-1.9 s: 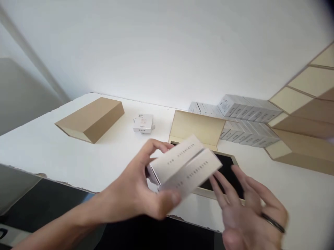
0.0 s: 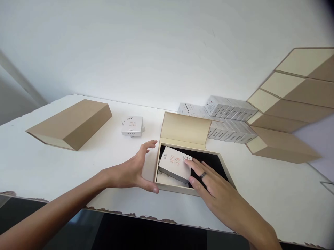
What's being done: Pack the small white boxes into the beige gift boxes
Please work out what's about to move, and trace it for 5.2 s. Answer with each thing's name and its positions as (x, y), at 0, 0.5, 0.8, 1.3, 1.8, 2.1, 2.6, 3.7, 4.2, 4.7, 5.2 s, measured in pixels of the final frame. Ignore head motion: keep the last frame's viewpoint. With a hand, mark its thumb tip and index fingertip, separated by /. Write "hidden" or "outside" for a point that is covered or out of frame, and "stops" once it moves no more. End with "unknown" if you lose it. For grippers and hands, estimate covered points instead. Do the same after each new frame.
small white box: (175, 165) (174, 168) (174, 171) stops
small white box: (132, 125) (132, 125) (132, 125) (132, 125) (137, 121) (177, 146) (208, 167) hidden (217, 186) hidden hidden
small white box: (135, 133) (135, 133) (135, 133) (135, 133) (135, 133) (135, 133) (135, 133) (221, 169) (221, 164) (216, 178) (203, 175)
left hand: (157, 190)/(156, 143) (161, 192)/(164, 143) (162, 192)/(166, 144) (142, 163)/(140, 126) (142, 132)/(133, 120) (166, 162)/(164, 135) (163, 138)/(155, 124) (200, 175)/(218, 157) (214, 188)/(211, 158) (211, 179)/(202, 164) (170, 191)/(177, 170)
right hand: (192, 175)/(188, 158) (180, 193)/(180, 164) (183, 188)/(182, 157) (182, 188)/(186, 152) (186, 184)/(194, 152) (199, 177)/(213, 152) (206, 178)/(198, 152) (219, 142)/(214, 139) (247, 160)/(242, 153) (225, 167)/(218, 160) (203, 197)/(189, 170)

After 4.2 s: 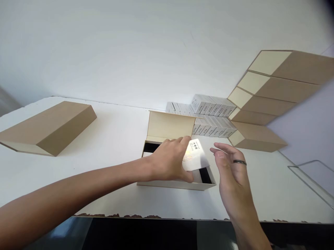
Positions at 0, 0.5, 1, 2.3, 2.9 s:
small white box: (193, 156) (188, 169) (182, 168) (184, 172) (184, 175)
left hand: (192, 179)/(191, 152) (189, 171)/(183, 159) (154, 187)/(161, 166) (163, 197)/(164, 173) (172, 186)/(173, 153)
right hand: (217, 150)/(216, 144) (201, 158)/(196, 153) (184, 189)/(173, 165) (187, 194)/(185, 183) (186, 198)/(183, 186)

